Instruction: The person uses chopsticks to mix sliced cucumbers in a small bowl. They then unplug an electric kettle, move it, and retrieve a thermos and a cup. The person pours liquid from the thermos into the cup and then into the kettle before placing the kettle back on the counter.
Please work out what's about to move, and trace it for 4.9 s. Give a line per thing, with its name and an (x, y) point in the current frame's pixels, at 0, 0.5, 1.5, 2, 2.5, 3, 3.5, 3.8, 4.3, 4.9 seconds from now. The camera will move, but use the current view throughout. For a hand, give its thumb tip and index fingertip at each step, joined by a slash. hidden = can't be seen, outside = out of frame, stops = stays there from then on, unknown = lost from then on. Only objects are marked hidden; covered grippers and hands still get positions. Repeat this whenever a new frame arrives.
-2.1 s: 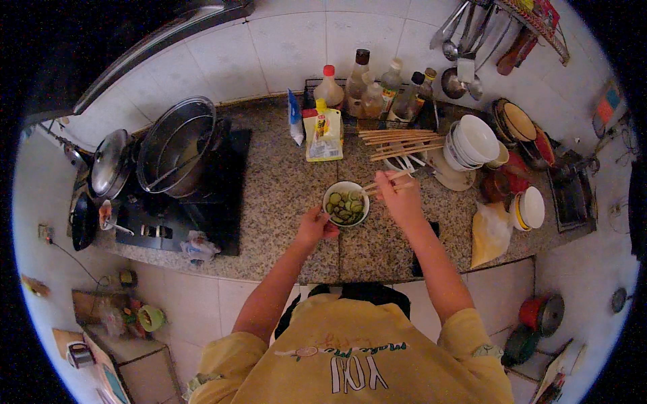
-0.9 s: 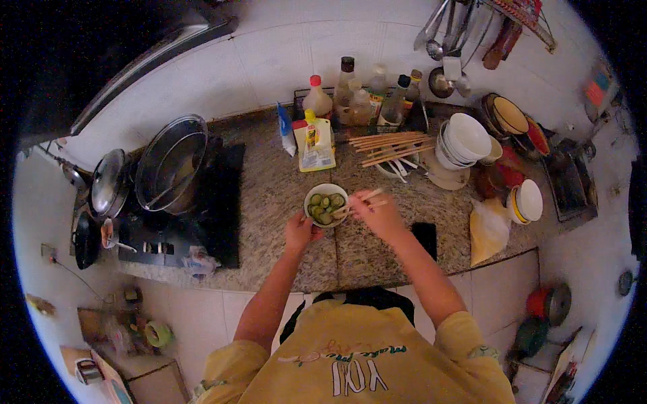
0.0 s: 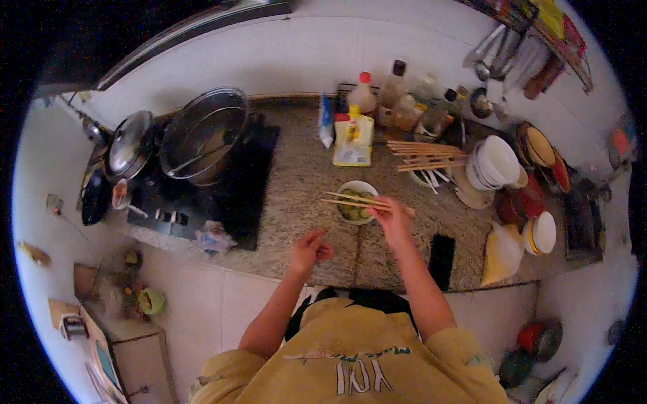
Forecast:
left hand: (321, 238)/(326, 232) (352, 221)/(350, 216) (299, 237)/(299, 238) (272, 237)/(270, 224) (342, 251)/(341, 226) (299, 291)/(274, 275) (239, 346)/(217, 345) (211, 376)/(205, 375) (172, 346)/(170, 347) (118, 299)/(118, 300)
right hand: (391, 198)/(381, 200) (389, 208)/(387, 211) (390, 244)/(389, 251) (397, 275)/(405, 282) (409, 278)/(417, 261) (374, 262)/(371, 258) (269, 313)/(268, 306) (211, 355)/(219, 351) (147, 293)/(146, 289) (78, 255)/(80, 254)

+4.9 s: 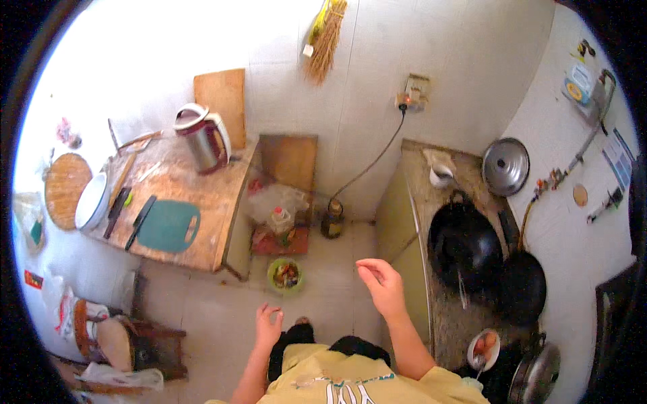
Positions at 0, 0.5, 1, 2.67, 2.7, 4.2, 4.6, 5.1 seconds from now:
black power cord: (349, 184) (349, 184) (349, 184) (378, 142) (378, 142) (381, 130) stops
left hand: (283, 317)/(279, 311) (340, 191)/(339, 186) (322, 169)/(321, 167) (383, 132)/(385, 130) (382, 133)/(384, 131) (411, 78)/(409, 76) (390, 94)/(391, 91) (395, 105)/(406, 101)
right hand: (364, 271)/(363, 270) (408, 118)/(409, 121) (405, 108)/(410, 113) (407, 92)/(416, 98) (407, 92)/(416, 98) (421, 82)/(423, 85) (408, 111)/(405, 120) (396, 114)/(394, 123)

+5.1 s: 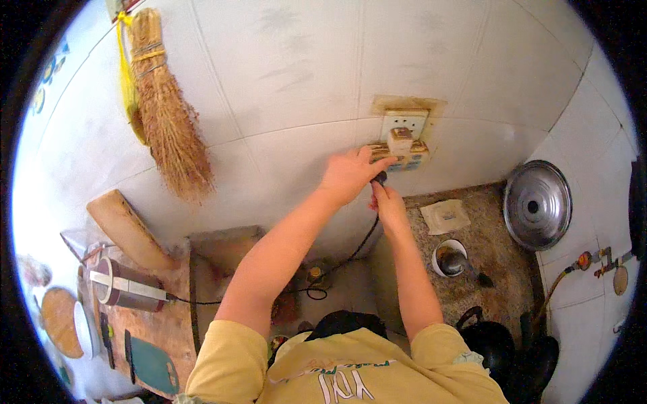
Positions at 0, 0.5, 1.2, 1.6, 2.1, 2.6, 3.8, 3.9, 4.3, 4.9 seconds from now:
black power cord: (334, 271) (262, 311) (213, 352) (209, 334) (199, 312) (198, 321) hidden hidden hidden hidden
left hand: (368, 172)/(391, 160) (325, 210)/(327, 196) (217, 336)/(214, 327) (163, 281)/(155, 281) (163, 282)/(163, 286) (161, 284)/(157, 287) outside outside unknown
right hand: (374, 185)/(372, 201) (352, 214)/(336, 215) (186, 285)/(185, 284) (193, 287)/(194, 284) (183, 295)/(187, 298) (204, 315)/(207, 325) unknown

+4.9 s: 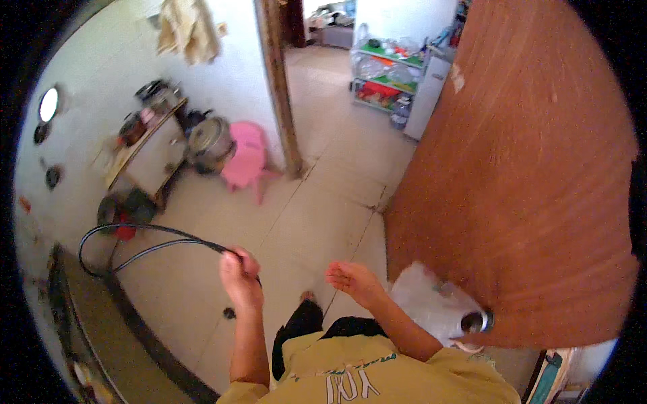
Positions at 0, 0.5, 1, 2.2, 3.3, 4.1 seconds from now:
black power cord: (187, 239) (392, 127) (443, 78) (534, 150) hidden hidden
left hand: (230, 258)/(245, 262) (365, 135)/(362, 149) (433, 94)/(436, 97) (533, 143)/(531, 146) (522, 180)/(522, 183) unknown
right hand: (345, 266)/(333, 267) (384, 131)/(375, 132) (440, 85)/(437, 85) (544, 153)/(544, 157) unknown

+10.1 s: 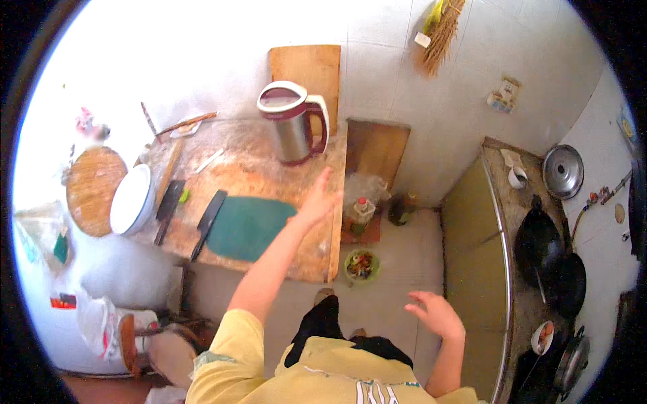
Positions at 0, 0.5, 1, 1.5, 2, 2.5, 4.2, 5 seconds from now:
steel electric kettle with maroon and white lid: (291, 122) (282, 123) (279, 132) (320, 138) (491, 354) hidden hidden hidden
left hand: (338, 193)/(325, 170) (327, 131)/(317, 130) (280, 172)/(272, 168) (284, 172)/(278, 164) (418, 328)/(424, 314) outside unknown
right hand: (408, 308)/(413, 297) (403, 304)/(410, 300) (381, 261)/(387, 257) (379, 256)/(386, 253) (469, 403)/(478, 377) unknown

